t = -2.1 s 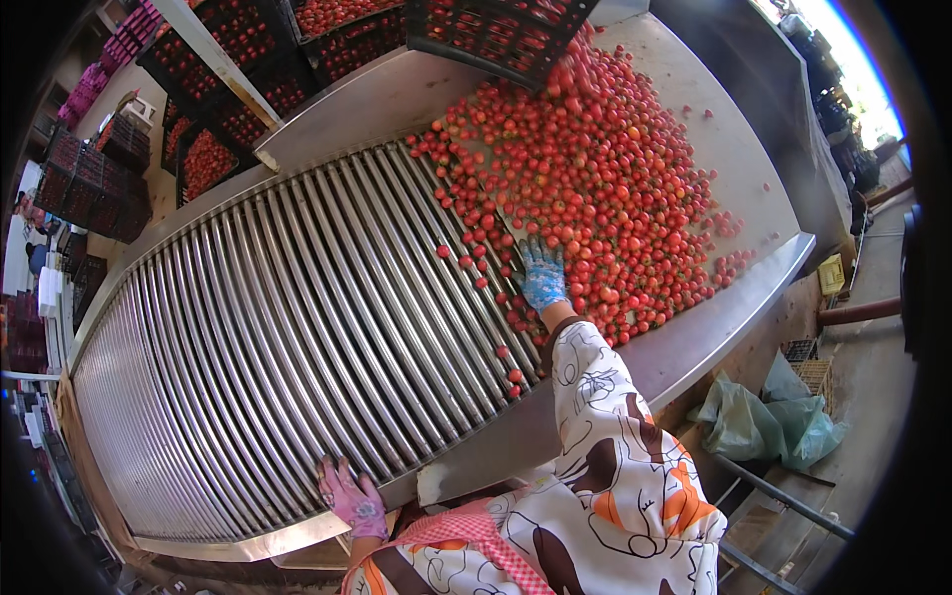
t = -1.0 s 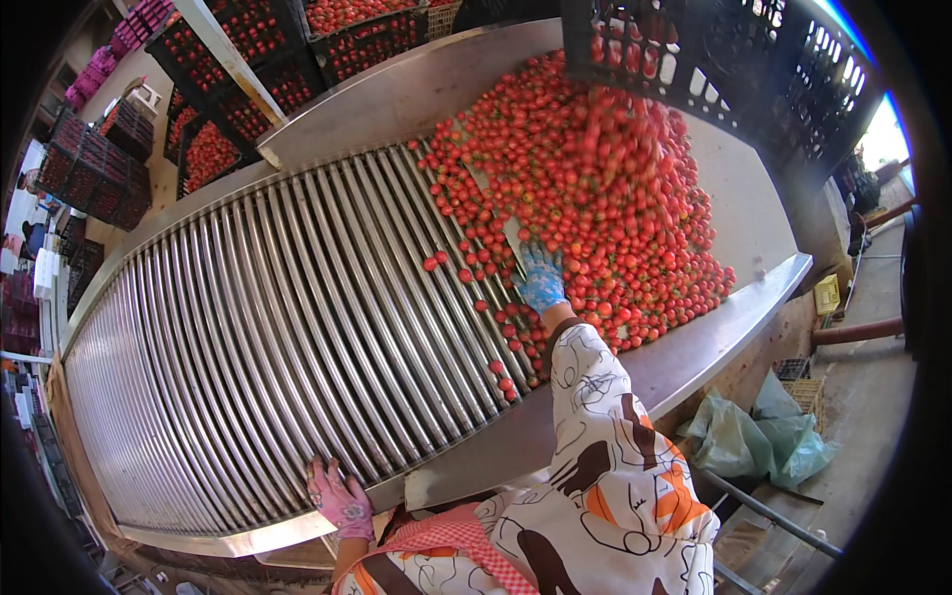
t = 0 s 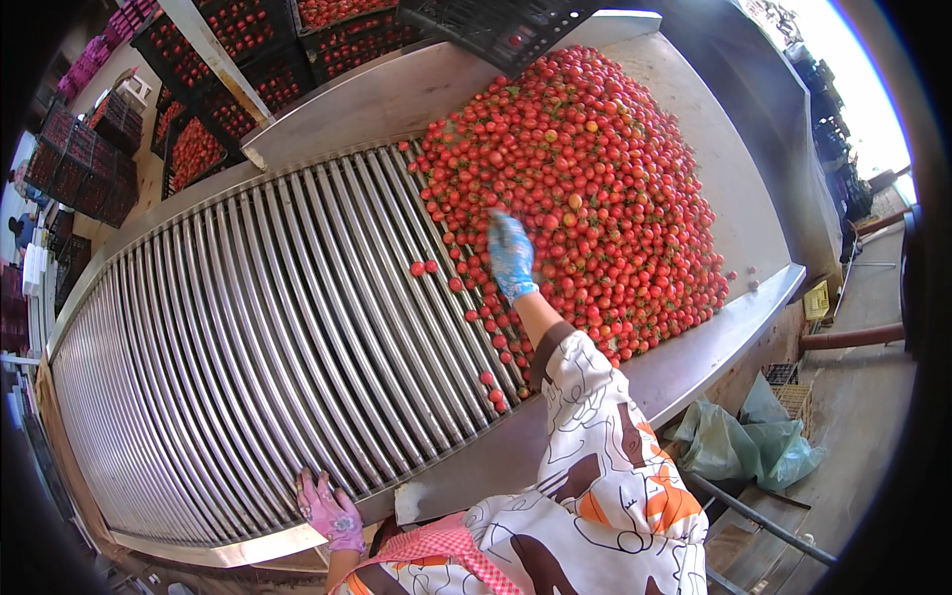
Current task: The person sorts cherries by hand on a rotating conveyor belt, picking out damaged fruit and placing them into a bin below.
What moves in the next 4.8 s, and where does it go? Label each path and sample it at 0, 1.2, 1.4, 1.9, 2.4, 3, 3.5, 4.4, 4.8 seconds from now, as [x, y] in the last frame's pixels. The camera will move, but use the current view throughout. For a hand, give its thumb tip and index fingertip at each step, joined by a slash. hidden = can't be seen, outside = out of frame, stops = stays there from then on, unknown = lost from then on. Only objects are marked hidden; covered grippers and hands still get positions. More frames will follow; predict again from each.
small red cherry tomato: hidden hidden hidden hidden hidden hidden hidden [366, 444] [297, 461]
left hand: [337, 497]/[324, 476] [338, 499]/[328, 480] [336, 499]/[327, 480] [340, 496]/[331, 481] [377, 482]/[367, 470] [373, 493]/[361, 480] [369, 489]/[358, 476] [372, 445]/[381, 430] [289, 453]/[284, 443]
right hand: [492, 227]/[495, 209] [503, 221]/[506, 212] [507, 216]/[514, 204] [511, 210]/[514, 206] [562, 202]/[556, 190] [540, 204]/[544, 198] [526, 222]/[523, 214] [393, 424]/[393, 434] [438, 417]/[441, 419]

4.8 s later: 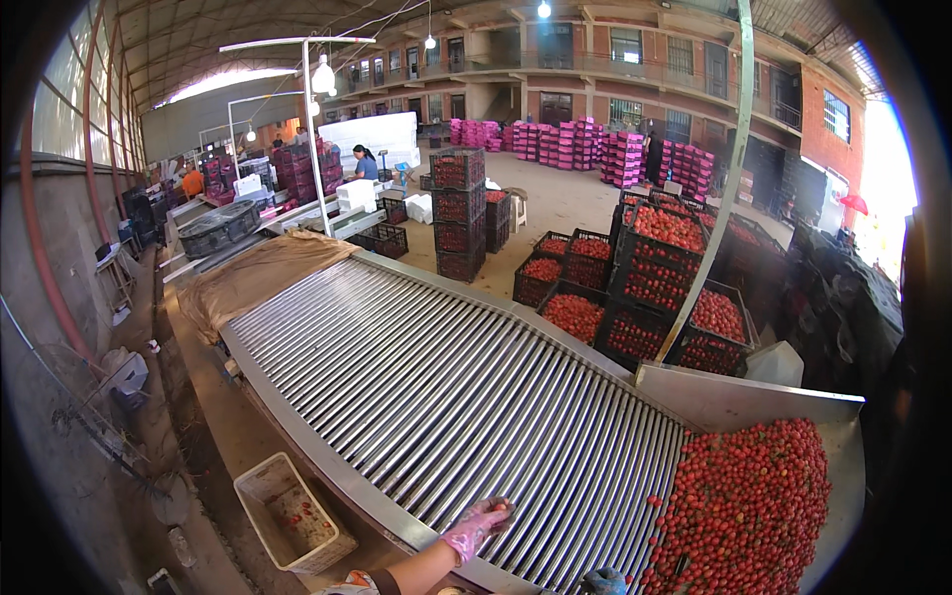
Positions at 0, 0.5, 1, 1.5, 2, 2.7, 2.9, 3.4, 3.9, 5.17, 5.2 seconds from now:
small red cherry tomato: [500, 519] [447, 376] hidden hidden hidden [430, 310] [395, 371] [326, 582] hidden hidden hidden
left hand: [506, 511]/[506, 504] [454, 361]/[439, 340] [417, 250]/[421, 282] [458, 256]/[446, 284] [423, 258]/[415, 283] [434, 292]/[433, 280] [405, 348]/[414, 349] [317, 567]/[319, 567] [318, 550]/[313, 550] [345, 576]/[322, 557] [345, 579]/[323, 558]
right hand: [592, 572]/[586, 577] [636, 592]/[639, 594] outside/[633, 594] outside outside/[637, 594] outside/[636, 594] outside outside outside [695, 591]/[693, 594] [696, 590]/[694, 593]

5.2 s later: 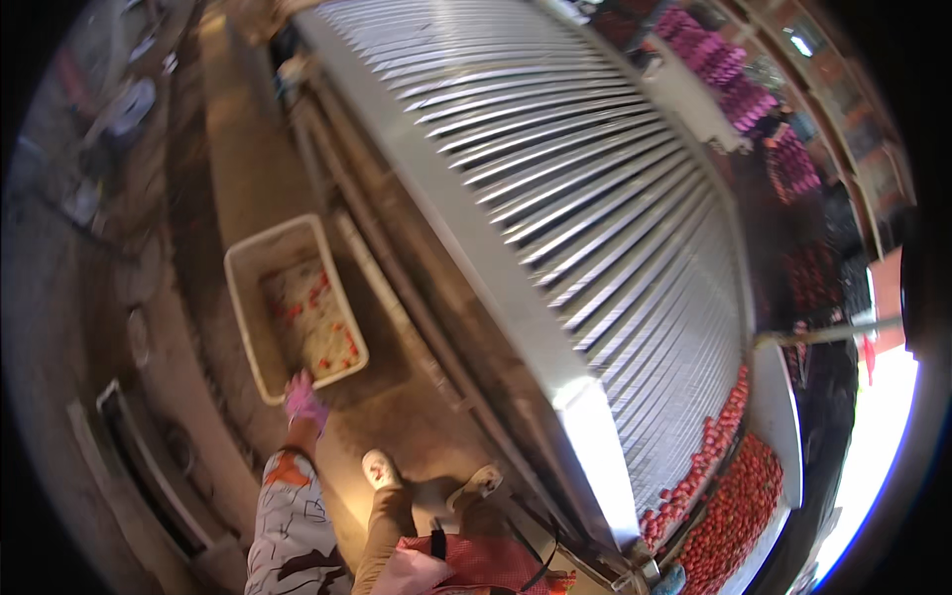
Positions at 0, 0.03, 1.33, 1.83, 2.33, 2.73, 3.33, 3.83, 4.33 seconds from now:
cream plastic bin: [295, 309] [285, 306] [365, 411] [389, 422] [394, 433] [407, 437] stops
left hand: [319, 399]/[297, 366] [317, 401]/[296, 366] [440, 469]/[431, 464] [428, 509]/[428, 496] [417, 508]/[410, 495] [372, 516]/[367, 509] [398, 489]/[391, 480] [413, 501]/[414, 491] [587, 496]/[609, 489]
right hand: [673, 550]/[667, 551] [675, 550]/[668, 551] [704, 539]/[698, 537] [711, 557]/[705, 554] [679, 549]/[666, 551] [627, 550]/[630, 542] [610, 544]/[613, 537] [633, 546]/[635, 545] [628, 547]/[630, 547]

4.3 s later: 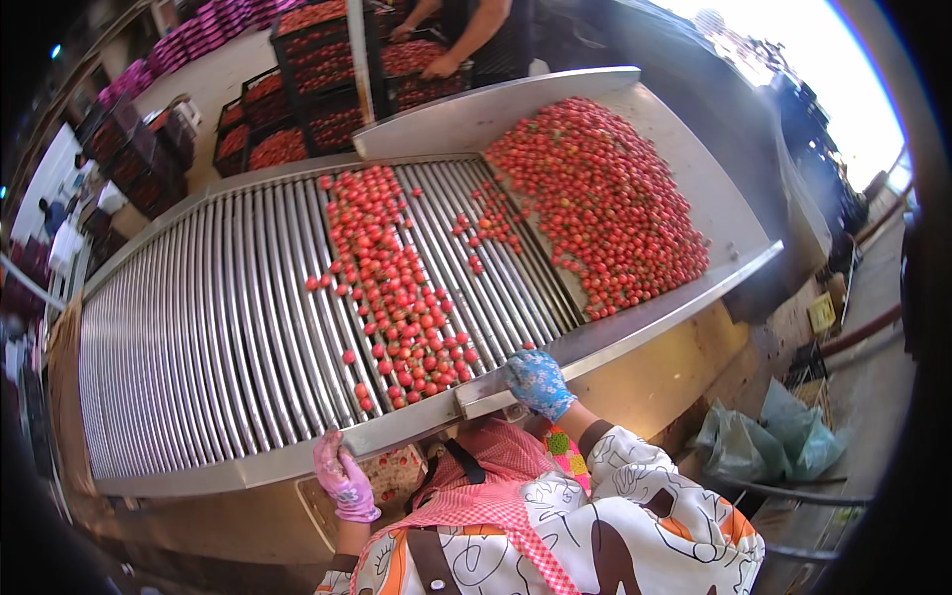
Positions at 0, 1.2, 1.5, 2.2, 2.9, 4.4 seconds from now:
left hand: [341, 449]/[338, 434] [497, 403]/[488, 382] [496, 378]/[485, 387] [369, 280]/[338, 266] [397, 234]/[383, 217] [380, 219]/[357, 203]
right hand: [507, 378]/[513, 371] [514, 367]/[519, 367] [518, 392]/[522, 369] [471, 259]/[479, 232] [511, 255]/[509, 237] [537, 253]/[533, 249]

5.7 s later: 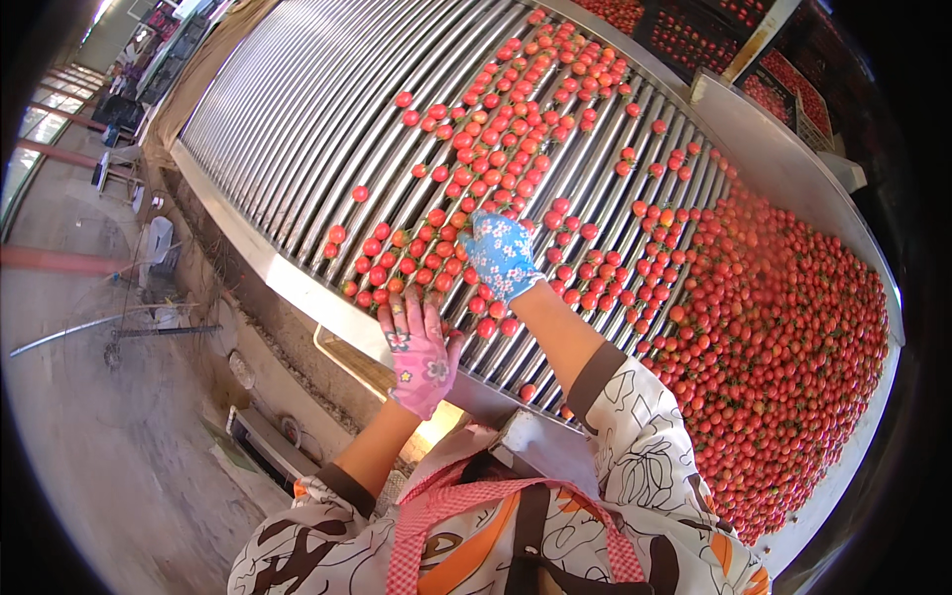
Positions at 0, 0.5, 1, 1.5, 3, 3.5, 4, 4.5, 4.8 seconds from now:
orange-red cherry tomato: hidden hidden [480, 234] [547, 269] [560, 402] [377, 405] hidden hidden hidden
left hand: [460, 335]/[436, 292] [486, 335]/[496, 321] [454, 308]/[457, 292] [517, 285]/[522, 253] [569, 375]/[590, 376] [369, 387]/[378, 389] [593, 343]/[595, 292] [651, 444]/[659, 422] [685, 330]/[692, 301]
right hand: [462, 240]/[476, 229] [495, 235]/[497, 222] [483, 243]/[488, 224] [541, 285]/[529, 259] [560, 415]/[562, 389] [635, 338]/[655, 304] [652, 408]/[664, 386] [666, 340]/[695, 311] [677, 342]/[692, 324]

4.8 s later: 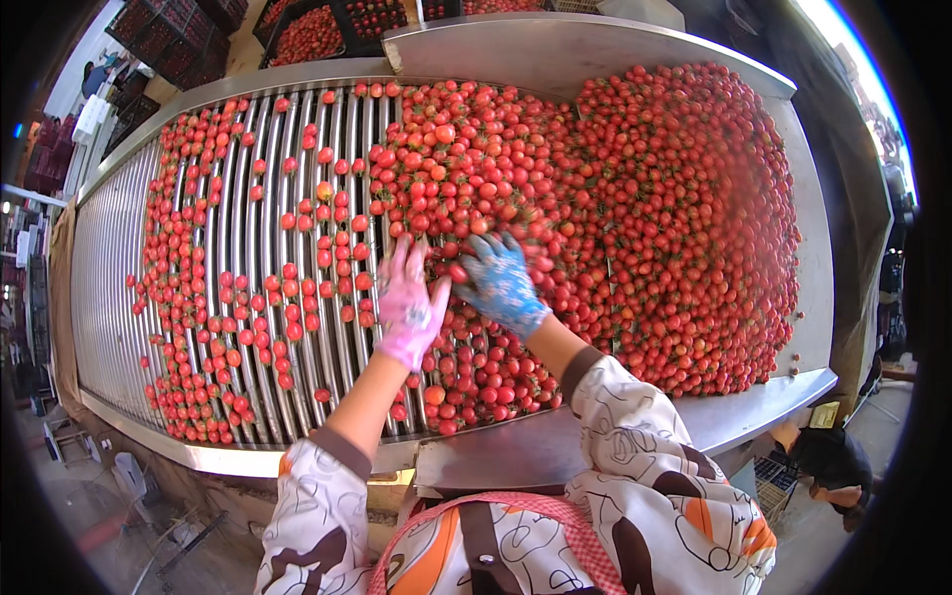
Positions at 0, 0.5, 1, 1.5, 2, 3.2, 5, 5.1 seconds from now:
small handful of cherry tomatoes: hidden hidden hidden [446, 312] [405, 216] [360, 503] hidden hidden
left hand: [443, 276]/[423, 245] [571, 384]/[576, 358] [432, 207]/[406, 192] [438, 280]/[460, 277] [416, 220]/[410, 203] [345, 487]/[349, 479] [405, 158]/[387, 137] [410, 146]/[393, 127]
right hand: [460, 288]/[462, 259] [552, 288]/[542, 270] [498, 202]/[496, 190] [452, 325]/[442, 296] [432, 194]/[436, 177] [561, 328]/[563, 308] [428, 135]/[420, 107] [438, 137]/[430, 112]

